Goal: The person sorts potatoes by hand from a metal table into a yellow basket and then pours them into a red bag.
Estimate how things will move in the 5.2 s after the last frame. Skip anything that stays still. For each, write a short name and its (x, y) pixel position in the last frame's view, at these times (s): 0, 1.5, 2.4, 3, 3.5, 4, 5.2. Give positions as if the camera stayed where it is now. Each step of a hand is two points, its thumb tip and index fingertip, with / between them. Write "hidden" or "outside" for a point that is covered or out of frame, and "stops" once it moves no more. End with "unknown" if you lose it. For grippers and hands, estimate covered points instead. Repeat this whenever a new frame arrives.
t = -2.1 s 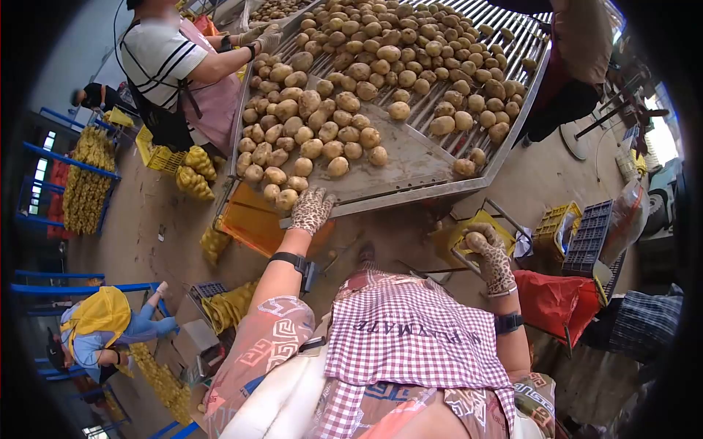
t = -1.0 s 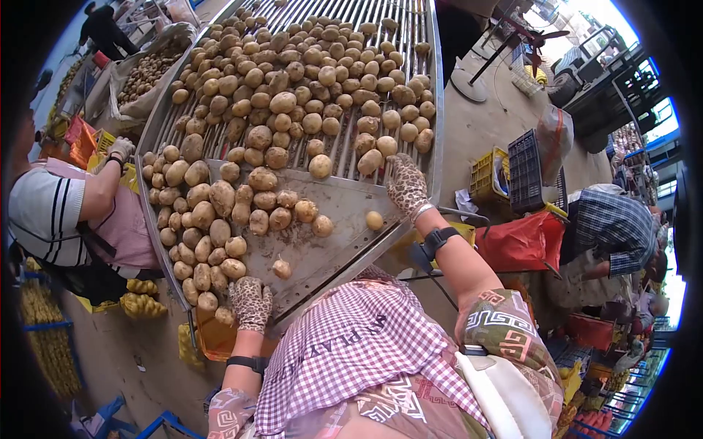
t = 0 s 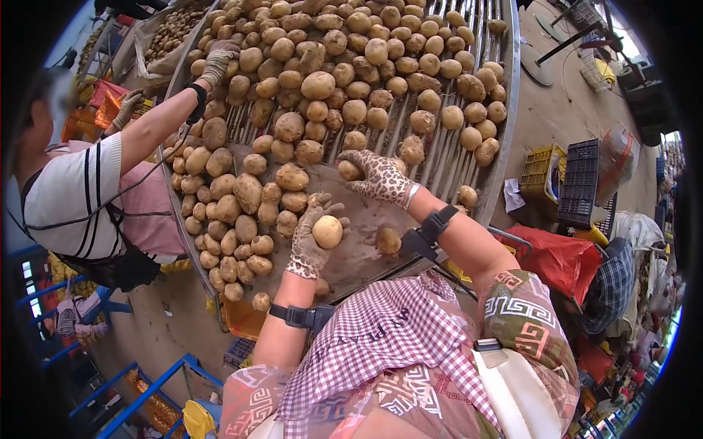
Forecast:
round pale potato: (327, 232) (353, 256) (390, 307) (452, 299) (473, 258) hidden hidden
round pale potato: (398, 167) (405, 254) (441, 348) (488, 323) (505, 282) hidden hidden
oval potato: (350, 169) (379, 224) (443, 323) (505, 310) (529, 274) (525, 333) (385, 254)
left hand: (315, 206)/(325, 195) (365, 238)/(366, 225) (406, 281)/(428, 295) (467, 291)/(471, 293) (481, 253)/(473, 250) (443, 284)/(442, 285) (380, 274)/(374, 249)
right hand: (352, 190)/(344, 161) (400, 229)/(375, 210) (454, 324)/(424, 315) (512, 314)/(505, 303) (530, 279)/(533, 272) (532, 335)/(526, 327) (390, 258)/(388, 236)

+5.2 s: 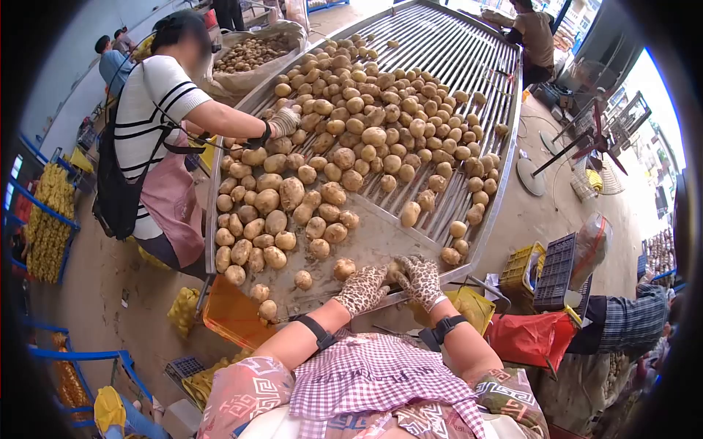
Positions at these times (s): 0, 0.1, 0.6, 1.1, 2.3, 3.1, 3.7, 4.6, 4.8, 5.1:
oval potato: (393, 272) (394, 268) (386, 254) stops
large potato: hidden hidden hidden hidden hidden hidden hidden (337, 127) (315, 173) (314, 194)
left hand: (386, 288)/(384, 268) (379, 291)/(381, 271) (312, 282)/(306, 265) (305, 248)/(302, 242) (298, 211)/(315, 210) (304, 211)/(317, 213) (294, 216)/(311, 212) (308, 199)/(321, 198) (303, 195)/(321, 194) (300, 191)/(321, 192)
right hand: (397, 277)/(399, 258) (397, 274)/(400, 256) (404, 232)/(408, 215) (362, 144)/(371, 123) (337, 182)/(330, 162) (339, 180)/(321, 159) (336, 187)/(329, 173) (334, 129)/(335, 121) (316, 181)/(312, 169) (362, 168)/(356, 157)

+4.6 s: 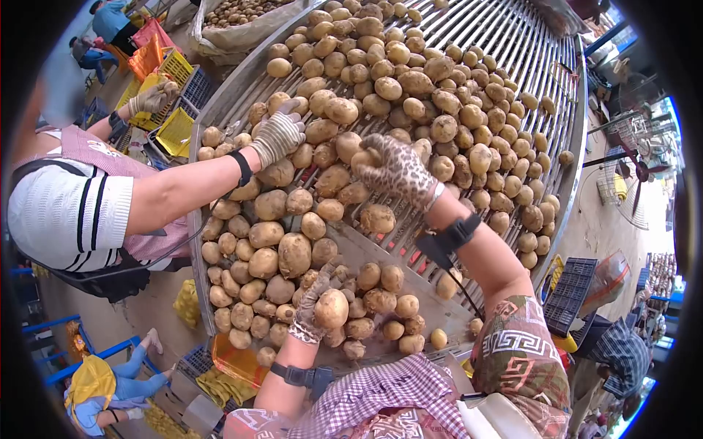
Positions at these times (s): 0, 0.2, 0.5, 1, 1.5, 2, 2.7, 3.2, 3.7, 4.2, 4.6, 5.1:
large potato: (331, 308) (328, 307) (326, 325) (326, 329) (325, 331) (346, 346) (466, 391) hidden hidden hidden hidden hidden
large potato: (366, 162) (331, 258) (330, 286) (331, 291) (328, 292) (353, 311) (483, 378) hidden hidden hidden hidden hidden
large potato: (349, 146) (349, 146) (349, 146) (351, 151) (345, 153) (396, 350) (486, 392) hidden hidden hidden hidden hidden
large potato: hidden hidden hidden hidden hidden (401, 371) (468, 403) hidden hidden hidden hidden hidden
left hand: (320, 273)/(338, 260) (314, 274)/(339, 266) (310, 292)/(339, 273) (306, 288)/(351, 297) (301, 295)/(341, 295) (328, 312)/(360, 299) (488, 378)/(487, 377) (463, 373)/(466, 362) (467, 374)/(470, 368) (467, 382)/(459, 372) (456, 248)/(460, 226) (459, 290)/(460, 274)
right hand: (361, 169)/(363, 149) (333, 277)/(326, 247) (396, 219)/(388, 198) (361, 163)/(358, 136) (356, 165)/(352, 138) (408, 362)/(404, 312) (486, 395)/(482, 378) (487, 372)/(484, 365) (474, 397)/(472, 391) (457, 399)/(457, 394) (484, 381)/(483, 376) (479, 342)/(470, 333)

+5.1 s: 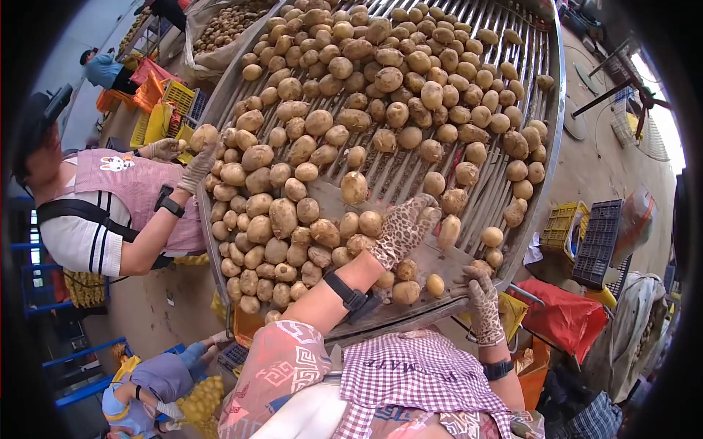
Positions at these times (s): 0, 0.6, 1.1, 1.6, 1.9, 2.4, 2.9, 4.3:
yellow mesh bag: (505, 315) (505, 315) (505, 315) (505, 315) (505, 315) (506, 321) (493, 307) (497, 313)
round pale potato: (479, 269) (444, 307) (473, 323) (495, 362) (519, 359) (494, 333) hidden hidden
left hand: (435, 222)/(434, 207) (324, 134)/(330, 109) (430, 188)/(433, 171) (503, 321)/(501, 322) (506, 331)/(507, 316) (483, 333)/(485, 313) (470, 331)/(469, 317) (489, 301)/(479, 293)
right hand: (471, 281)/(463, 272) (450, 283)/(437, 288) (495, 325)/(485, 316) (511, 367)/(509, 356) (526, 367)/(531, 352) (496, 350)/(498, 337) (478, 320)/(478, 309) (528, 305)/(526, 303)

